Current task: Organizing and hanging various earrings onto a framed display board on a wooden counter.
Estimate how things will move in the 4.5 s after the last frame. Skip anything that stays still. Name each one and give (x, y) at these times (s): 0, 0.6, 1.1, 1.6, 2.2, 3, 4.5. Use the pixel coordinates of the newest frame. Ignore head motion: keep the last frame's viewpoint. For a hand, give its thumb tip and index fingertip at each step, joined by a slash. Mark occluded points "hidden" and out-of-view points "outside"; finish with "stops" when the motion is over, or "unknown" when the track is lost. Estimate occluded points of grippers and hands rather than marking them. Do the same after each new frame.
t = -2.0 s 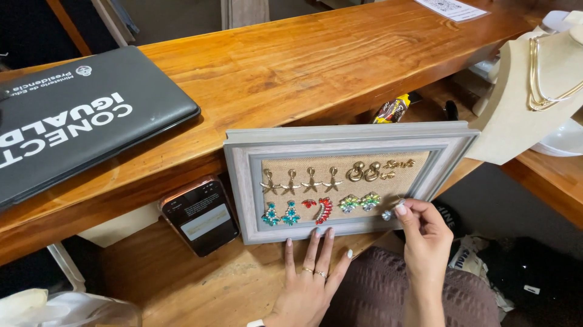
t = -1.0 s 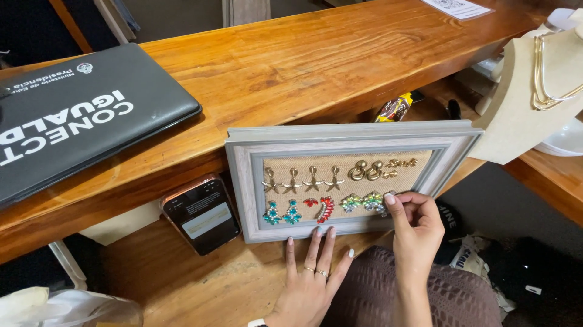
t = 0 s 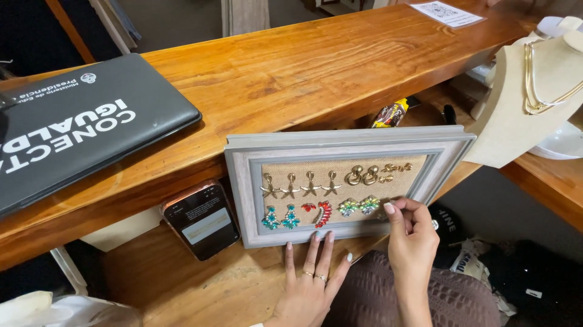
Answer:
right hand: (391, 205)/(392, 207) (392, 202)/(392, 204) (392, 197)/(410, 199) (416, 203)/(417, 206) (393, 210)/(399, 210) (397, 210)/(400, 208) (387, 203)/(402, 179)

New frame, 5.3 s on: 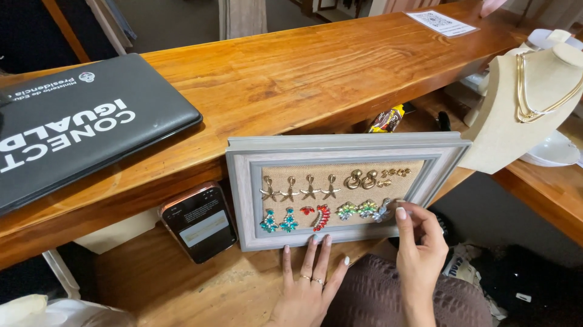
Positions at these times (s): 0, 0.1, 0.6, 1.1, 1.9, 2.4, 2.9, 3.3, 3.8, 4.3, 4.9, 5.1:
gold starfish earring: (269, 192) (269, 192) (269, 192) (269, 192) (269, 192) (269, 192) (261, 189) (263, 196) (259, 190) stops
left hand: (330, 282)/(347, 257) (331, 282)/(347, 257) (329, 284)/(347, 257) (330, 285)/(346, 258) (332, 278)/(345, 256) (335, 279)/(345, 257) (335, 291)/(342, 262) (335, 295)/(341, 263) (334, 294)/(340, 264) (333, 302)/(338, 269) (333, 298)/(338, 268) (335, 296)/(340, 265)
right hand: (403, 211)/(400, 207) (397, 210)/(396, 206) (384, 204)/(391, 204) (392, 206)/(394, 210) (330, 203)/(337, 189) (303, 188)/(305, 184) (262, 183)/(273, 185) (261, 192)/(271, 189) (260, 183)/(268, 183) (257, 181)/(267, 183) (257, 177)/(276, 181) (260, 179)/(289, 178)

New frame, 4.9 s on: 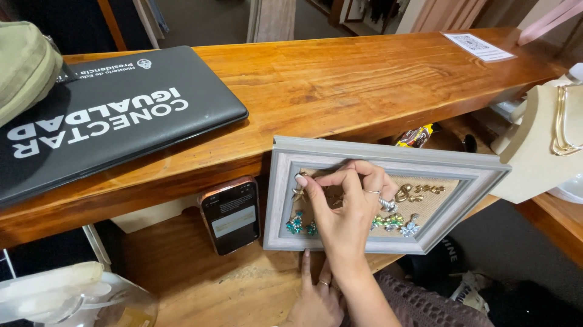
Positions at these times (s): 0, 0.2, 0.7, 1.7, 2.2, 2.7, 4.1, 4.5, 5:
left hand: (347, 308)/(354, 278) (349, 306)/(357, 276) (352, 296)/(362, 265) (353, 295)/(363, 266) (353, 299)/(362, 268) (354, 289)/(363, 267) stops
right hand: (301, 177)/(319, 183) (304, 179)/(332, 182) (327, 185)/(342, 184) (327, 185)/(331, 185) (325, 179)/(333, 183) (356, 183)/(374, 185) (345, 192)/(351, 192) (348, 187)/(352, 187) (345, 181)/(380, 182)

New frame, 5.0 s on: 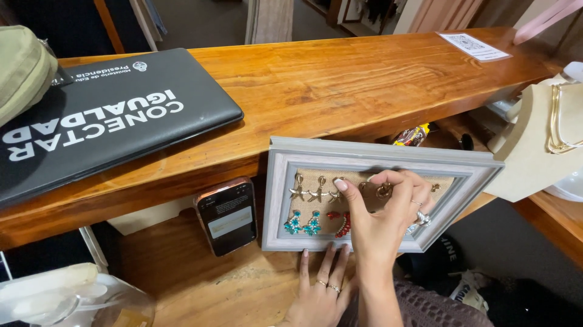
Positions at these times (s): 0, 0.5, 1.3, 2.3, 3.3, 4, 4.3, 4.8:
right hand: (340, 181)/(374, 182) (379, 188)/(384, 190) (365, 188)/(369, 191) (363, 182)/(369, 185) (354, 202)/(386, 198) (381, 192)/(391, 194) (375, 190)/(385, 192) (382, 184)/(389, 190)

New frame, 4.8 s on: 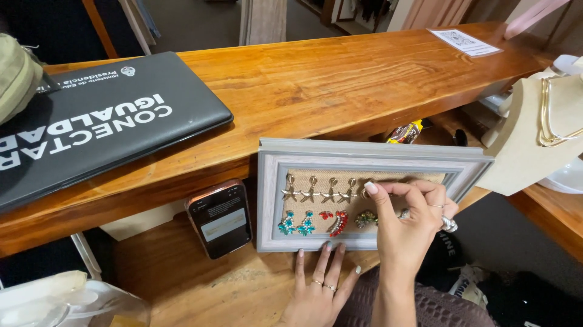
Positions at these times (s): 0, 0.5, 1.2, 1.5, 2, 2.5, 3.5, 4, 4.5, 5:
right hand: (373, 182)/(380, 187) (404, 186)/(411, 193) (388, 189)/(398, 193) (383, 189)/(393, 191) (385, 183)/(397, 196) (412, 205)/(420, 194) (410, 183)/(420, 186) (409, 189)/(414, 191) (411, 185)/(415, 186) (409, 180)/(445, 174)

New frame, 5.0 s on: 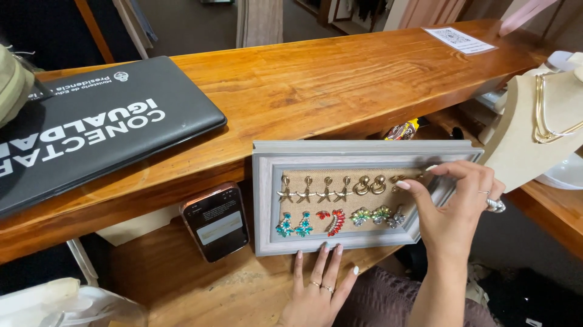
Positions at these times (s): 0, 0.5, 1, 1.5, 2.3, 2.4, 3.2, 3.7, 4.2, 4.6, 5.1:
right hand: (404, 179)/(439, 172) (414, 179)/(433, 176) (414, 179)/(429, 178) (415, 180)/(426, 179) (420, 180)/(424, 181) (419, 179)/(423, 180) (427, 181)/(446, 184) (393, 187)/(408, 193) (397, 196)/(402, 199) (398, 190)/(402, 195) (404, 186)/(410, 195)

